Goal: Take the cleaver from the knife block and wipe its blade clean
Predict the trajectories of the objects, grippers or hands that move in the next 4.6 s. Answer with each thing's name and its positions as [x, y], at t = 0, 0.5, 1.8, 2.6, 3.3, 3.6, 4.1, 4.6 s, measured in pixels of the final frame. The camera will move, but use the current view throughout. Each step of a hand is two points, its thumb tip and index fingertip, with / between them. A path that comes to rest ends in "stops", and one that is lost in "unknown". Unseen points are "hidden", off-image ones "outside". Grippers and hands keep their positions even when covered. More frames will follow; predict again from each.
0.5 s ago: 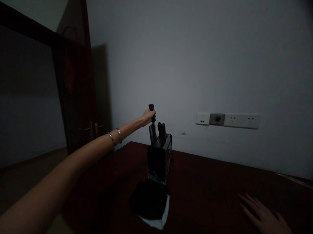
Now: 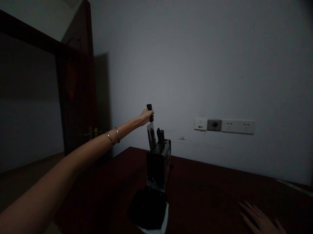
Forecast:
steel cleaver with black handle: [151, 129] [148, 122] [204, 162] [226, 173] [230, 182] [231, 189] [231, 195] [233, 195]
left hand: [155, 108]/[155, 108] [152, 100]/[153, 101] [207, 141]/[203, 138] [236, 177]/[232, 174] [241, 188]/[239, 182] [241, 196]/[241, 189] [227, 210]/[242, 204] [229, 223]/[245, 219]

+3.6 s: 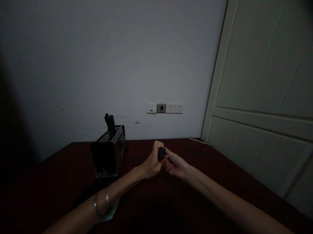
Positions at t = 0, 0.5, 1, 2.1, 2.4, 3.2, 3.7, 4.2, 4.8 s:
steel cleaver with black handle: [161, 154] [161, 158] [163, 157] [162, 154] [161, 157] [162, 160] [162, 161] [162, 163] [161, 166]
black and white cloth: [98, 201] [98, 201] [98, 201] [98, 201] [98, 201] [98, 201] [103, 197] [108, 194] [150, 136]
left hand: [165, 156]/[165, 152] [158, 170]/[166, 161] [159, 177]/[167, 170] [165, 192]/[171, 181] [165, 200]/[171, 181] [101, 227]/[114, 192] [104, 207]/[115, 192] [108, 202]/[118, 190] [150, 136]/[153, 133]
right hand: [162, 149]/[164, 156] [160, 152]/[165, 159] [163, 155]/[163, 161] [165, 155]/[161, 164] [164, 157]/[160, 166] [166, 160]/[163, 168] [167, 161]/[165, 170] unknown

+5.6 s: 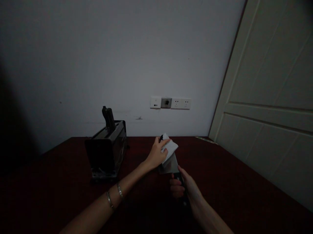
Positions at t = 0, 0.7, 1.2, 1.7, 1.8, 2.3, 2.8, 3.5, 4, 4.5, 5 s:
steel cleaver with black handle: [171, 166] [171, 163] [171, 163] [169, 163] [169, 164] [169, 166] [169, 167] [170, 166] [169, 165] [166, 168] [165, 170]
black and white cloth: [167, 150] [172, 154] [175, 157] [175, 157] [170, 149] [167, 145] [174, 154] [169, 154] [176, 160] [166, 144] [161, 141]
left hand: [166, 149]/[170, 140] [173, 165]/[177, 152] [173, 171]/[180, 155] [174, 170]/[179, 154] [171, 161]/[175, 146] [168, 157]/[171, 142] [173, 165]/[177, 149] [168, 166]/[172, 150] [174, 174]/[179, 157] [168, 158]/[171, 143] [164, 149]/[166, 135]
right hand: [175, 164]/[174, 177] [178, 164]/[176, 174] [180, 168]/[177, 178] [178, 169]/[176, 181] [178, 168]/[176, 180] [178, 169]/[176, 183] [177, 170]/[175, 184] [178, 171]/[176, 185] [179, 171]/[174, 185] [177, 172]/[174, 187] [176, 173]/[173, 190]

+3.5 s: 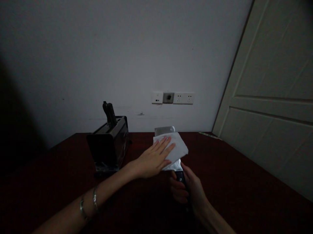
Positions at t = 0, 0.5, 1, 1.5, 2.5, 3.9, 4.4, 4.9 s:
steel cleaver with black handle: [171, 161] [170, 160] [167, 162] [166, 164] [167, 161] [167, 163] [165, 167] [164, 168]
black and white cloth: [170, 148] [178, 155] [167, 139] [162, 135] [172, 156] [169, 155] [163, 142] [164, 138]
left hand: [169, 161]/[174, 144] [175, 168]/[181, 151] [169, 152]/[172, 137] [165, 144]/[167, 129] [168, 172]/[177, 153] [164, 169]/[173, 151] [162, 157]/[168, 141] [164, 151]/[169, 135]
right hand: [179, 165]/[177, 179] [180, 165]/[175, 179] [178, 166]/[175, 181] [177, 167]/[174, 184] [180, 167]/[175, 182] [180, 167]/[176, 185] [177, 170]/[173, 188] [175, 171]/[172, 189]

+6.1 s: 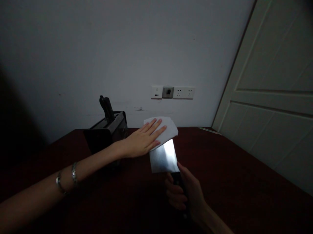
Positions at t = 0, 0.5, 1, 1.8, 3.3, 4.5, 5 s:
black and white cloth: [160, 132] [171, 152] [166, 140] [167, 156] [161, 161] [165, 165] [158, 161]
left hand: [159, 144]/[166, 129] [165, 168]/[176, 150] [163, 155]/[172, 138] [157, 167]/[172, 159] [148, 169]/[164, 164] [157, 180]/[172, 169] [149, 172]/[156, 167]
right hand: [177, 163]/[174, 181] [178, 164]/[173, 182] [176, 163]/[172, 182] [180, 159]/[173, 171] [177, 160]/[174, 178] [174, 160]/[166, 182] [172, 160]/[168, 180]

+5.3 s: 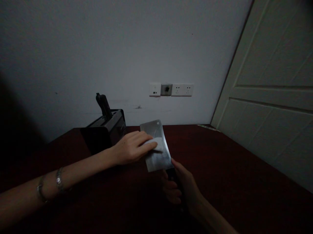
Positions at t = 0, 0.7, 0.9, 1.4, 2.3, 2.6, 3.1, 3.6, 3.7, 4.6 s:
black and white cloth: [153, 144] [159, 163] [156, 157] [156, 158] [151, 141] [158, 153] [148, 127] [155, 145] [152, 134] [156, 163]
left hand: [149, 149]/[156, 146] [151, 175]/[167, 169] [149, 169]/[164, 163] [151, 168]/[165, 164] [142, 151]/[163, 146] [146, 160]/[168, 154] [142, 136]/[158, 127] [144, 152]/[165, 143] [144, 144]/[162, 135] [143, 172]/[164, 169]
right hand: [170, 159]/[165, 176] [170, 159]/[167, 179] [170, 159]/[166, 176] [170, 159]/[165, 178] [169, 162]/[165, 180] [168, 161]/[165, 180] [169, 163]/[167, 180] [171, 161]/[168, 180] [170, 161]/[169, 180] [175, 158]/[172, 175]

